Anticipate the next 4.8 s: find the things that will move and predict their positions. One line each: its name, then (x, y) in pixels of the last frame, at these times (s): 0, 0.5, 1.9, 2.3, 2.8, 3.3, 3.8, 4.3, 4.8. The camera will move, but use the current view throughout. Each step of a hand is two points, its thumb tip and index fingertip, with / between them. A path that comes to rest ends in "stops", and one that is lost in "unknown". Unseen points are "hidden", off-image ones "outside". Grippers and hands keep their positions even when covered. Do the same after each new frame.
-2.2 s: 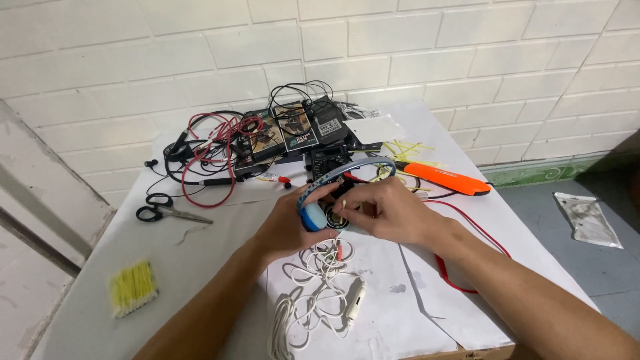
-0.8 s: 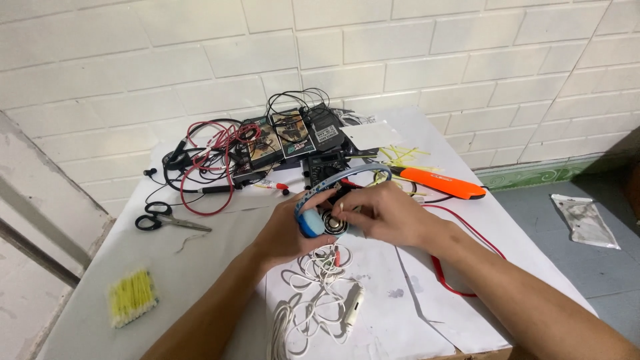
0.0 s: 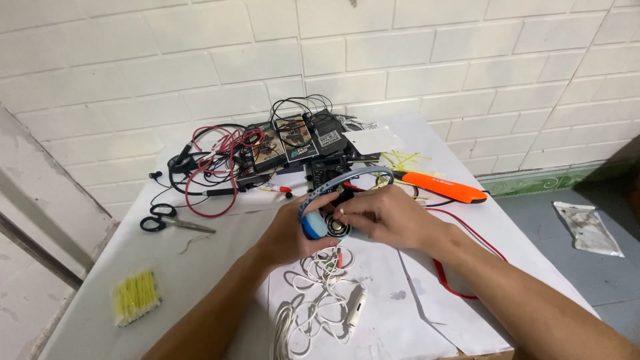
yellow cotton swab: (340, 212) (346, 197) (343, 213) (344, 211) (344, 218) stops
right hand: (346, 219)/(335, 218) (351, 206)/(343, 200) (346, 222)/(343, 220) (346, 222)/(340, 221) (347, 228)/(341, 229) (346, 220)/(343, 221) stops

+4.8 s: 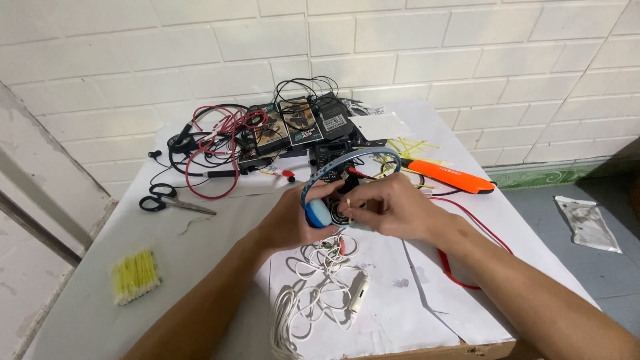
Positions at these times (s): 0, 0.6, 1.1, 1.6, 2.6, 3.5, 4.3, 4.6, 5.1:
right hand: (352, 212)/(346, 210) (350, 218)/(344, 218) (352, 214)/(345, 212) (350, 204)/(344, 202) (345, 214)/(338, 213) (352, 216)/(347, 218) (358, 212)/(358, 216) (357, 216)/(352, 220) (353, 206)/(345, 209)

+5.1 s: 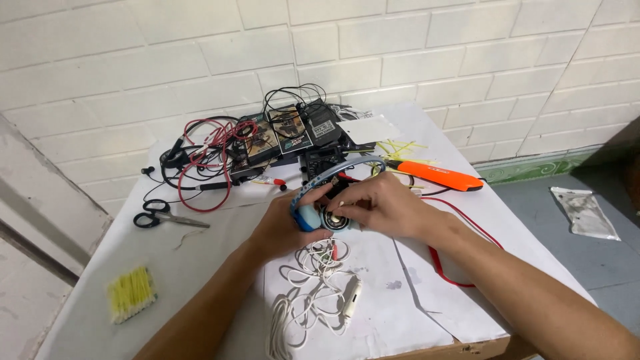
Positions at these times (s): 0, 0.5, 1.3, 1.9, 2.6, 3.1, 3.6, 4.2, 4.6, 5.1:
yellow cotton swab: (340, 205) (340, 198) (336, 199) (334, 194) (338, 191) (342, 190) (340, 189) (333, 204) (340, 193) (333, 210)
left hand: (328, 237)/(331, 185) (329, 238)/(329, 185) (328, 236)/(330, 193) (326, 235)/(324, 193) (325, 235)/(324, 195) (327, 237)/(329, 191) (323, 236)/(324, 194) (332, 236)/(330, 196) (325, 236)/(323, 195) (330, 237)/(329, 195)
right hand: (341, 210)/(333, 212) (340, 202)/(333, 202) (335, 206)/(329, 205) (332, 203)/(325, 201) (338, 200)/(329, 198) (339, 204)/(338, 204) (338, 204)/(335, 204) (332, 216)/(326, 216) (335, 208)/(329, 205) (330, 222)/(326, 220)

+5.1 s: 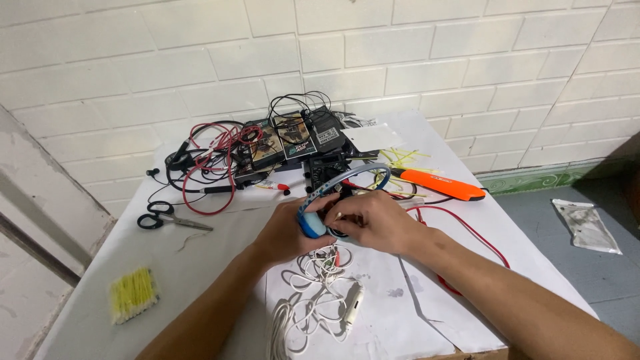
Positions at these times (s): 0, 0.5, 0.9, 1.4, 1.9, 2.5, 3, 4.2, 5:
blue headphones: (312, 223) (312, 223) (311, 223) (312, 220) (302, 212) (297, 208) (288, 202) stops
yellow cotton swab: (338, 216) (339, 221) (346, 207) (350, 197) (369, 186) (373, 192) (378, 197) (379, 204) (381, 206)
light blue round ear pad: hidden hidden hidden hidden (332, 217) (327, 201) (333, 201) (334, 208) (335, 214)
left hand: (334, 243)/(334, 202) (332, 244)/(337, 199) (334, 242)/(335, 194) (332, 244)/(333, 198) (330, 227)/(324, 181) (332, 209)/(312, 167) (321, 204)/(313, 175) stops
right hand: (335, 228)/(330, 226) (338, 230)/(338, 234) (343, 221)/(341, 223) (349, 207)/(346, 212) (368, 194)/(360, 205) (340, 198)/(343, 215) (348, 199)/(338, 209) (350, 208)/(342, 217) (351, 213)/(343, 219)

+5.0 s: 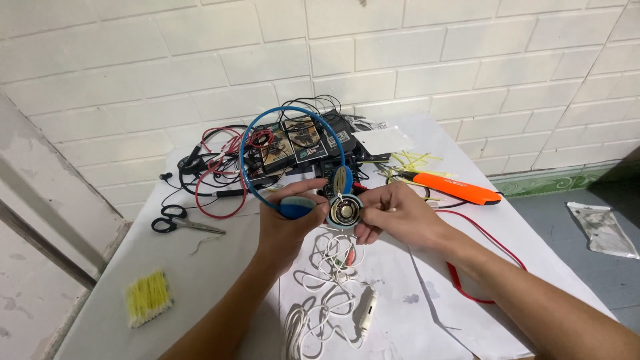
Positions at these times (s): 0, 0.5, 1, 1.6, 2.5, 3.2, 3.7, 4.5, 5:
light blue round ear pad: (345, 218) (346, 220) (344, 218) (350, 221) (346, 204) (345, 203) (343, 204) (337, 204) (344, 205)
left hand: (327, 207)/(321, 181) (330, 209)/(325, 187) (330, 212)/(325, 186) (348, 225)/(336, 188) (336, 209)/(333, 194) (337, 213)/(332, 191) (344, 213)/(335, 196) (332, 209)/(325, 192) (336, 217)/(331, 195)
right hand: (361, 217)/(353, 223) (360, 220)/(363, 230) (358, 213)/(352, 226) (358, 222)/(347, 233) (359, 204)/(351, 213) (353, 196)/(344, 206) (355, 197)/(353, 205) (366, 189)/(354, 200) (351, 209)/(355, 198)

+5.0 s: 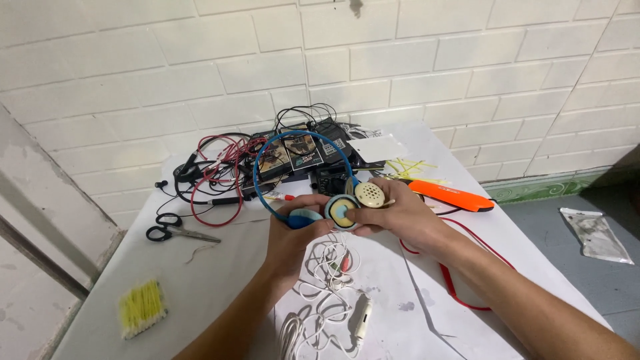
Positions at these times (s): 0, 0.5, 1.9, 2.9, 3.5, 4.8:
blue headphones: (304, 217) (317, 223) (337, 165) (315, 210) (341, 170) (341, 170)
light blue round ear pad: (343, 212) (380, 261) (342, 216) (294, 188) (321, 195) (339, 213)
left hand: (335, 224)/(330, 202) (335, 235)/(322, 222) (339, 218)/(338, 207) (295, 191)/(284, 181) (314, 195)/(311, 188) (335, 220)/(334, 196)
right hand: (349, 216)/(354, 205) (377, 260)/(383, 243) (359, 217)/(348, 195) (361, 242)/(354, 228) (358, 210)/(341, 199) (355, 214)/(350, 205)

